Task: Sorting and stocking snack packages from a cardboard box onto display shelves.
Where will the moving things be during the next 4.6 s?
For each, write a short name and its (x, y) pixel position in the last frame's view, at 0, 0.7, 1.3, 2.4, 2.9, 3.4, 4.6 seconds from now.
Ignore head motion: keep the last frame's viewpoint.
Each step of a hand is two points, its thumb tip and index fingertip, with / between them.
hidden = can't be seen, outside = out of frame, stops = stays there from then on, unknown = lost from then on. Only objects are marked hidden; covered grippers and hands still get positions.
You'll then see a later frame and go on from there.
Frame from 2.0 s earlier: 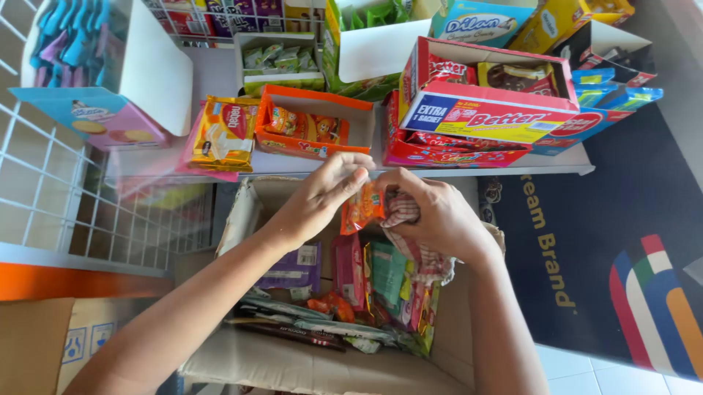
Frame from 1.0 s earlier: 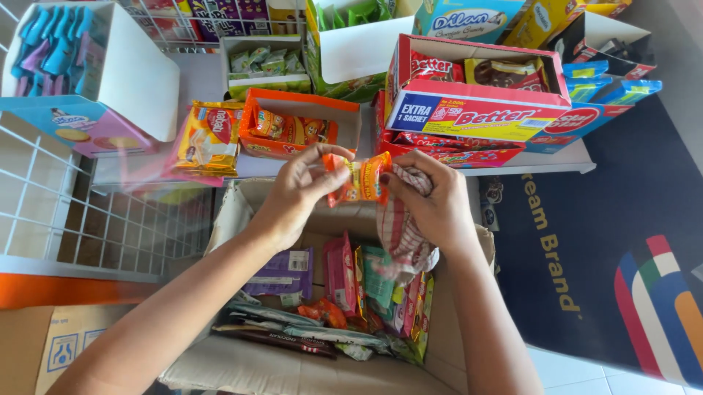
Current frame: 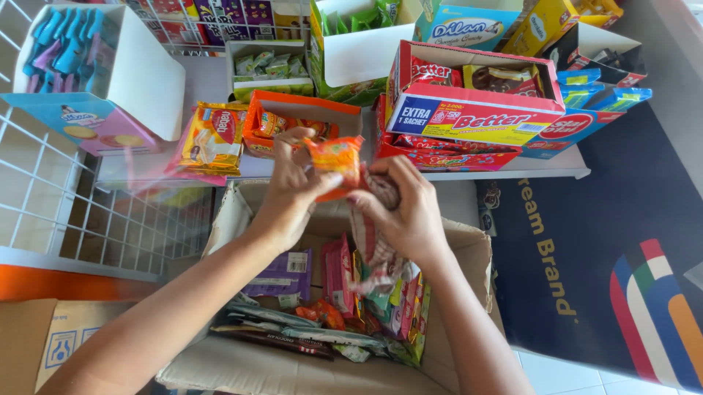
red and white checked cloth: (376, 230) (367, 250) (370, 248) (387, 298) (400, 288) (390, 236) (370, 201)
small orange Yupi candy packet: (335, 165) (297, 102) (295, 129) (273, 140) stops
small orange Yupi candy packet: (328, 315) (328, 315) (328, 315) hidden (315, 308) (342, 183) (339, 185)
left hand: (335, 177)/(314, 139) (284, 108)/(263, 99) (299, 141)/(285, 128) (378, 203)/(389, 199) (376, 211)/(382, 204) (354, 208)/(363, 180) (354, 199)/(351, 178)
right hand: (350, 197)/(373, 172) (349, 218)/(358, 198) (342, 224)/(348, 204) (327, 312)/(326, 308) (336, 297)/(339, 291) (368, 202)/(377, 184) (371, 194)/(382, 169)

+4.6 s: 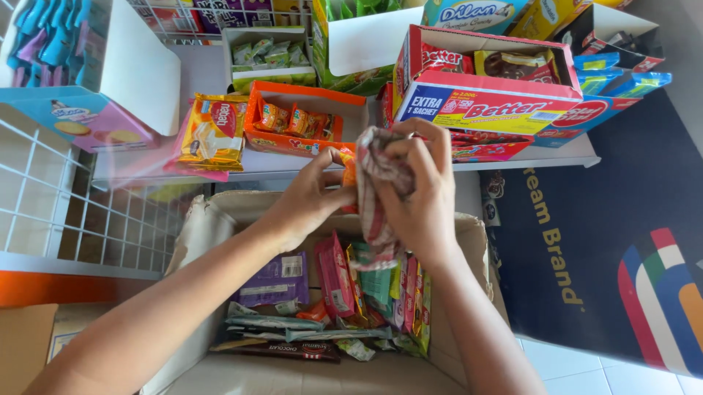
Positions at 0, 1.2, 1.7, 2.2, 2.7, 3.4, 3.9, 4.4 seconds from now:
red and white checked cloth: (379, 192) (374, 192) (380, 194) (376, 206) (375, 204) (402, 203) (392, 164) (397, 163)
small orange Yupi candy packet: (347, 176) (319, 123) (303, 110) (284, 100) (286, 113) (276, 112) stops
small orange Yupi candy packet: (314, 314) (314, 314) (314, 314) (314, 314) (314, 314) (314, 314) (325, 308) (331, 305)
left hand: (361, 191)/(358, 169) (311, 130)/(305, 110) (302, 113)/(292, 85) (297, 115)/(282, 87) (286, 121)/(277, 105) (347, 243)/(328, 234) (327, 316)/(327, 309) (317, 309)/(317, 297)
right hand: (380, 185)/(392, 159) (379, 183)/(375, 137) (380, 191)/(375, 163) (375, 197)/(370, 172) (371, 196)/(367, 174) (406, 194)/(392, 172) stops

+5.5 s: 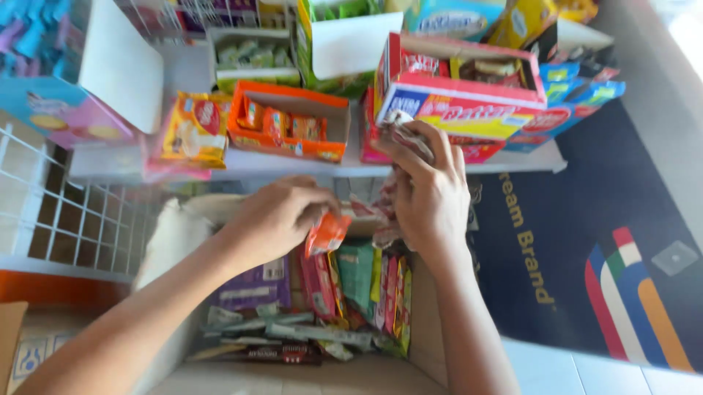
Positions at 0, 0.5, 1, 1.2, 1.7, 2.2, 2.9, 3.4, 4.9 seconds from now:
red and white checked cloth: (393, 187) (371, 223) (366, 215) (362, 211) (359, 164) (335, 199) (324, 177) (339, 233) (341, 192)
small orange Yupi candy packet: (327, 233) (310, 171) (319, 164) (317, 160) (318, 158) (303, 172) (281, 155) (311, 157) (296, 137)
left hand: (320, 216)/(331, 219) (296, 142)/(306, 134) (299, 147)/(293, 151) (290, 138)/(286, 142) (291, 142)/(324, 145) (274, 142)/(319, 136) (257, 145)/(292, 123) (282, 161)/(299, 117) (275, 141)/(284, 127)
right hand: (403, 175)/(378, 143) (353, 184)/(353, 173) (360, 179)/(362, 167) (357, 175)/(358, 162) (352, 177)/(352, 165) (327, 187)/(339, 149) (326, 198)/(299, 165) (328, 184)/(327, 180) (327, 192)/(324, 163)

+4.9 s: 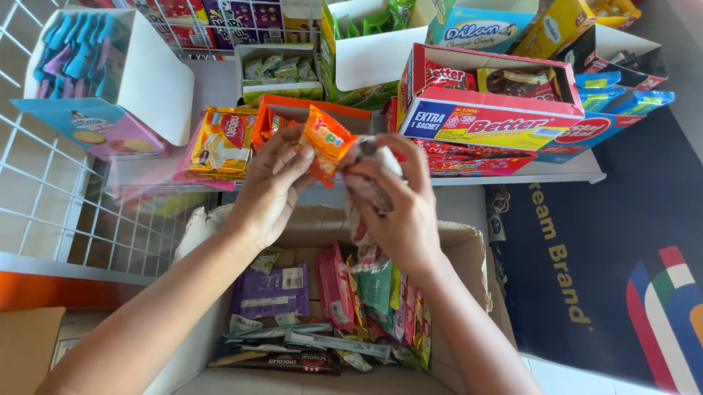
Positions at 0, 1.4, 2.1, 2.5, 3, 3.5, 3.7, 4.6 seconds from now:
red and white checked cloth: (370, 197) (415, 201) (433, 199) (421, 210) (423, 208) (421, 216) (445, 204) (455, 193)
small orange Yupi candy packet: (327, 144) (331, 129) (342, 147) (351, 144) stops
bunch of pink and gold wafer packets: (339, 287) (339, 287) (339, 287) (339, 287) (339, 287) (341, 291) (373, 317) (212, 116)
left hand: (307, 148)/(315, 134) (325, 126)/(309, 126) (342, 142)/(335, 137) (368, 292)/(375, 285) (360, 325)/(371, 325) (351, 327)/(377, 320) (360, 304)/(377, 286) (206, 128)/(190, 101)
right hand: (356, 198)/(354, 169) (419, 187)/(413, 155) (432, 182)/(432, 154) (419, 197)/(417, 173) (419, 196)/(417, 174) (420, 199)/(417, 172) (445, 189)/(448, 164) (468, 180)/(475, 155)

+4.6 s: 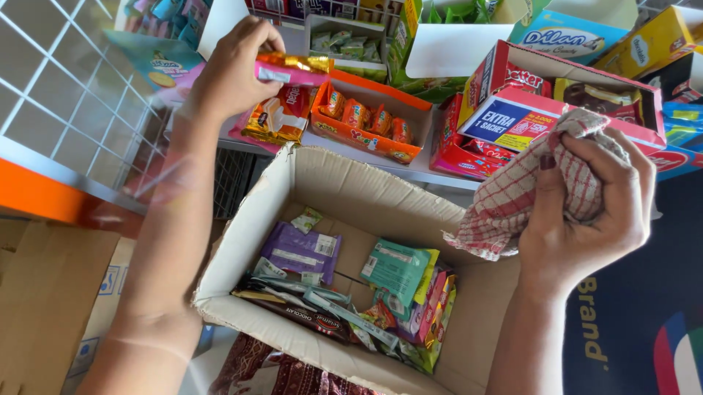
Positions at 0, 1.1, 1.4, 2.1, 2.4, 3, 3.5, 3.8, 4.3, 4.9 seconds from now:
red and white checked cloth: (533, 184) (526, 198) (536, 190) (525, 193) (527, 194) (523, 194) (517, 195) (525, 190) (413, 209) (429, 188)
small orange Yupi candy packet: (380, 315) (380, 315) (380, 315) (380, 315) (380, 315) (386, 315) (384, 318) (386, 287) (397, 152) (389, 147)
bunch of pink and gold wafer packets: (288, 70) (271, 89) stops
left hand: (281, 81)/(275, 50) (400, 274)/(402, 275) (369, 318)/(374, 316) (372, 303)/(380, 298) (376, 311)/(385, 312) (385, 318)/(389, 306) (375, 314)/(378, 310) (376, 277)/(372, 275) (378, 171)/(371, 168) (358, 156)/(344, 155)
right hand: (550, 174)/(568, 148) (538, 181)/(558, 160) (536, 178)/(558, 160) (522, 184)/(539, 166) (524, 184)/(541, 166) (520, 183)/(537, 163) (518, 183)/(533, 164) (531, 177)/(550, 159) (424, 185)/(426, 154) (427, 169)/(427, 142)

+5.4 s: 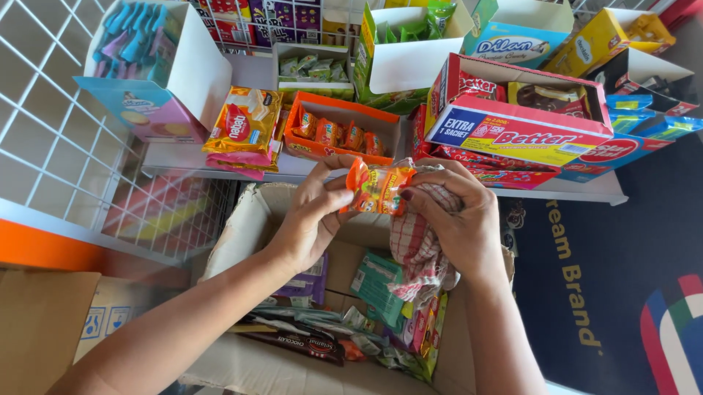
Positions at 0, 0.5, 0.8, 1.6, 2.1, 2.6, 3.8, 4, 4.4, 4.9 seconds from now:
red and white checked cloth: (423, 236) (423, 230) (421, 224) (392, 213) (386, 218) (384, 246) (374, 234) (353, 242) (378, 255) (383, 251)
small orange Yupi candy packet: (379, 189) (375, 194) (372, 204) (363, 202) (354, 178) (358, 170) (317, 184) (325, 185) (325, 164) (377, 137)
left hand: (345, 191)/(354, 165) (339, 175)/(367, 176) (354, 200)/(366, 182) (369, 197)/(378, 183) (331, 167)/(358, 154) (344, 174)/(335, 134) (289, 160)/(317, 151) (300, 175)/(322, 158) (305, 127)/(322, 132) (371, 113)/(376, 111)
right hand: (408, 193)/(409, 181) (412, 191)/(418, 181) (408, 195)/(415, 182) (378, 203)/(380, 176) (393, 226)/(374, 186) (391, 234)/(386, 178) (382, 240)/(372, 187) (364, 254)/(353, 193) (389, 262)/(362, 217) (397, 261)/(361, 222)

